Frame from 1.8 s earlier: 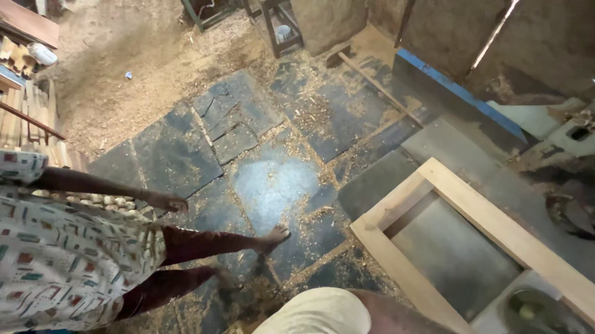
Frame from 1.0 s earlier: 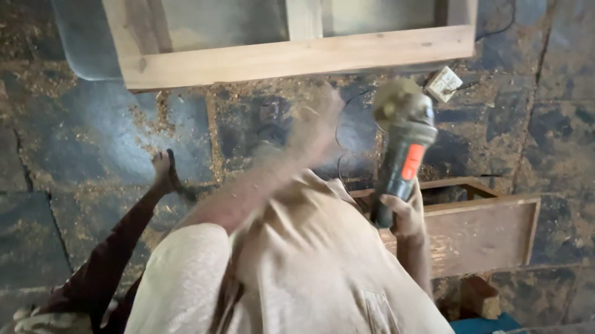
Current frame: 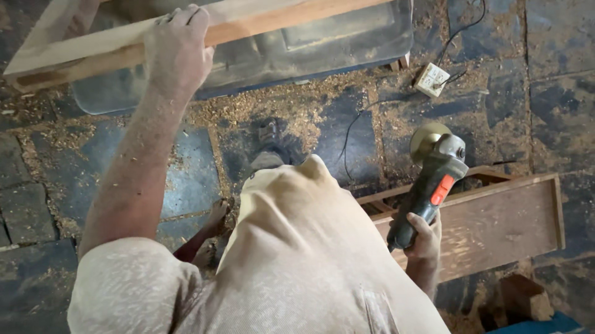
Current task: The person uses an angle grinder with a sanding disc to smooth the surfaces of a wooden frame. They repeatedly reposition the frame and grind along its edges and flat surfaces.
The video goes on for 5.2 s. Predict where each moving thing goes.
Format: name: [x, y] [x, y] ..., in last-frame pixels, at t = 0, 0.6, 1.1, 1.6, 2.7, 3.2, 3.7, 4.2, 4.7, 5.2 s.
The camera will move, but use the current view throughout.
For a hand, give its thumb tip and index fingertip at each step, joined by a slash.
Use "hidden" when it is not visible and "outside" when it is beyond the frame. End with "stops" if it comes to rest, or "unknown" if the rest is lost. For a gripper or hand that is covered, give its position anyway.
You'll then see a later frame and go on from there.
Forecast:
angle grinder with sanding disc and orange switch: [432, 181] [440, 173] [435, 178] [378, 178] [345, 148] [346, 159] [348, 180] [350, 213] [359, 185] [348, 134]
large pale wooden frame with centre crossbar: [232, 11] [240, 8] [267, 14] [309, 80] stops
left hand: [211, 47]/[204, 26] [231, 23]/[215, 9] [238, 64]/[240, 38] [326, 182]/[318, 167] [363, 159]/[339, 136] [365, 171]/[343, 149] [366, 193]/[345, 176] [366, 235]/[349, 207] [377, 199]/[367, 178] [365, 144]/[347, 130]
right hand: [413, 218]/[419, 199] [416, 214]/[423, 195] [413, 220]/[420, 197] [370, 229]/[374, 199] [348, 210]/[358, 177] [349, 218]/[361, 183] [345, 240]/[359, 204] [339, 274]/[356, 240] [360, 231]/[363, 206] [352, 185]/[355, 161]

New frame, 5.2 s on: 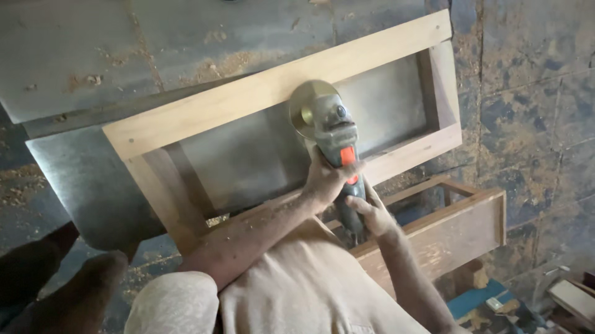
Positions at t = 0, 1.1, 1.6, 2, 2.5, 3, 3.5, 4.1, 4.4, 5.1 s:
angle grinder with sanding disc and orange switch: [339, 148] [351, 197] [356, 200] [336, 128] [343, 148] [346, 168] [353, 193] [357, 210] [343, 151] [357, 168]
left hand: [361, 162]/[338, 144] [374, 217]/[356, 193] [378, 217]/[361, 194] [361, 140]/[341, 127] [366, 161]/[341, 144] [370, 183]/[345, 165] [376, 209]/[356, 186] [382, 226]/[365, 203] [368, 168]/[350, 148] [383, 182]/[374, 172]
right hand: [349, 200]/[346, 171] [361, 249]/[360, 220] [363, 243]/[356, 220] [346, 177]/[340, 157] [354, 194]/[348, 170] [356, 213]/[350, 188] [361, 238]/[355, 212] [363, 252]/[361, 230] [354, 198]/[352, 174] [367, 213]/[366, 190]

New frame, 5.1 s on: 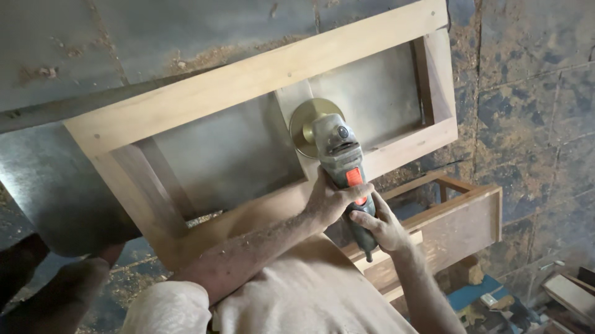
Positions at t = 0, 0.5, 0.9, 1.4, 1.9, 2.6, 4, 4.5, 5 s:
angle grinder with sanding disc and orange switch: [344, 170] [344, 191] [345, 212] [353, 205] [328, 140] [334, 195] [324, 128] [320, 141] [322, 160]
left hand: [369, 186]/[360, 175] [367, 210]/[352, 188] [370, 235]/[359, 214] [375, 228]/[356, 203] [352, 154]/[329, 130] [358, 215]/[343, 195] [350, 139]/[326, 121] [345, 152]/[321, 135] [348, 175]/[324, 151]
right hand: [354, 214]/[353, 190] [354, 234]/[354, 208] [354, 254]/[354, 232] [357, 243]/[353, 219] [335, 181]/[332, 160] [342, 235]/[341, 212] [333, 186]/[329, 155] [329, 196]/[326, 165] [333, 215]/[329, 180]

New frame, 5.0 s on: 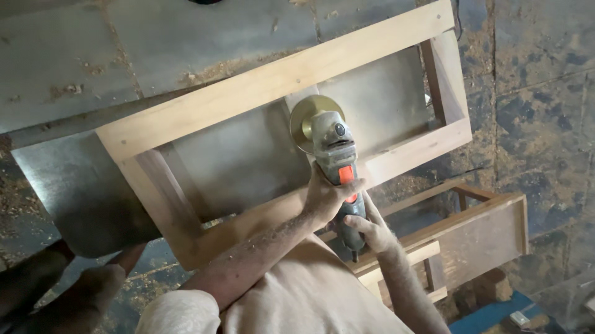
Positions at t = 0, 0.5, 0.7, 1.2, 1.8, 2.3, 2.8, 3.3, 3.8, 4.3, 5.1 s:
angle grinder with sanding disc and orange switch: [337, 167] [344, 185] [347, 194] [371, 214] [346, 129] [329, 86] [319, 143] [337, 183] [377, 172] [296, 187] [185, 144]
left hand: [362, 181]/[339, 158] [369, 202]/[350, 179] [373, 212]/[352, 186] [392, 238]/[380, 209] [368, 139]/[345, 124] [350, 93]/[327, 82] [343, 151]/[323, 134] [361, 199]/[340, 178] [401, 189]/[372, 166] [319, 204]/[294, 182] [199, 143]/[197, 144]
right hand: [349, 221]/[345, 186] [354, 237]/[352, 200] [356, 246]/[355, 209] [367, 264]/[365, 236] [346, 181]/[347, 152] [332, 138]/[334, 109] [328, 196]/[330, 160] [343, 237]/[344, 199] [375, 220]/[374, 188] [315, 237]/[309, 199] [231, 188]/[224, 143]

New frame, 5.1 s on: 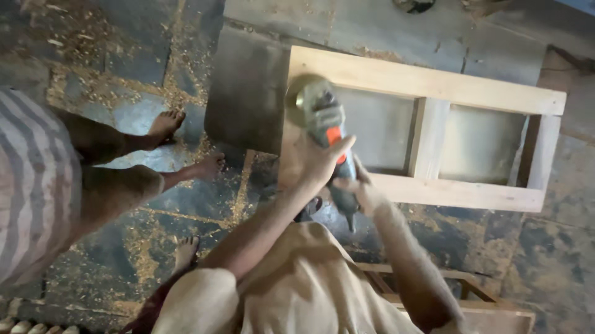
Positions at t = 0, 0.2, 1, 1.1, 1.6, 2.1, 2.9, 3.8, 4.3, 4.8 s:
angle grinder with sanding disc and orange switch: [327, 135] [350, 101] [318, 182] [316, 203] [306, 133] [359, 112] [457, 127] [459, 189] [453, 253] [473, 237]
left hand: [351, 138]/[342, 139] [376, 101]/[362, 100] [340, 189]/[321, 176] [340, 207]/[321, 193] [327, 133]/[308, 123] [382, 116]/[365, 103] [480, 136]/[464, 118] [480, 207]/[464, 181] [469, 277]/[459, 240] [495, 258]/[482, 226]
right hand: [338, 185]/[341, 150] [358, 151]/[359, 121] [342, 233]/[337, 190] [343, 250]/[337, 204] [328, 181]/[325, 142] [359, 163]/[365, 131] [439, 167]/[447, 144] [431, 225]/[441, 203] [419, 281]/[429, 261] [443, 266]/[444, 245]

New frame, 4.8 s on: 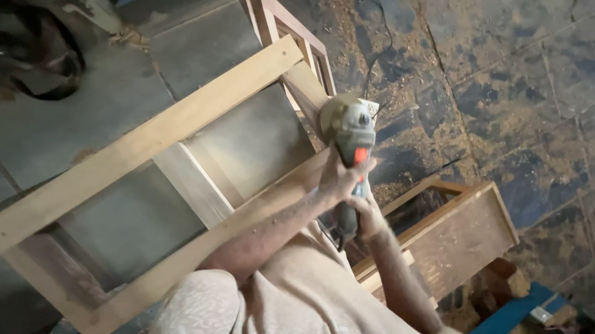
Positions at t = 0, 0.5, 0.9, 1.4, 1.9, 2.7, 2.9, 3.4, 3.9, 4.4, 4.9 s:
angle grinder with sanding disc and orange switch: [353, 154] [326, 107] [344, 150] [351, 174] [375, 199] [328, 118] [331, 141] [334, 174] [364, 204] [373, 194] [317, 123]
left hand: [372, 163]/[352, 140] [346, 108]/[323, 94] [365, 154]/[334, 137] [372, 182]/[331, 162] [396, 211]/[363, 185] [347, 118]/[315, 103] [350, 147]/[317, 129] [355, 185]/[320, 161] [386, 222]/[353, 193] [395, 209]/[368, 179] [339, 126]/[312, 106]
right hand: [349, 198]/[348, 174] [339, 157]/[333, 140] [364, 197]/[353, 178] [373, 223]/[361, 195] [390, 249]/[378, 226] [348, 173]/[338, 151] [351, 195]/[339, 180] [357, 229]/[350, 192] [376, 260]/[370, 231] [379, 248]/[372, 223] [331, 183]/[323, 155]

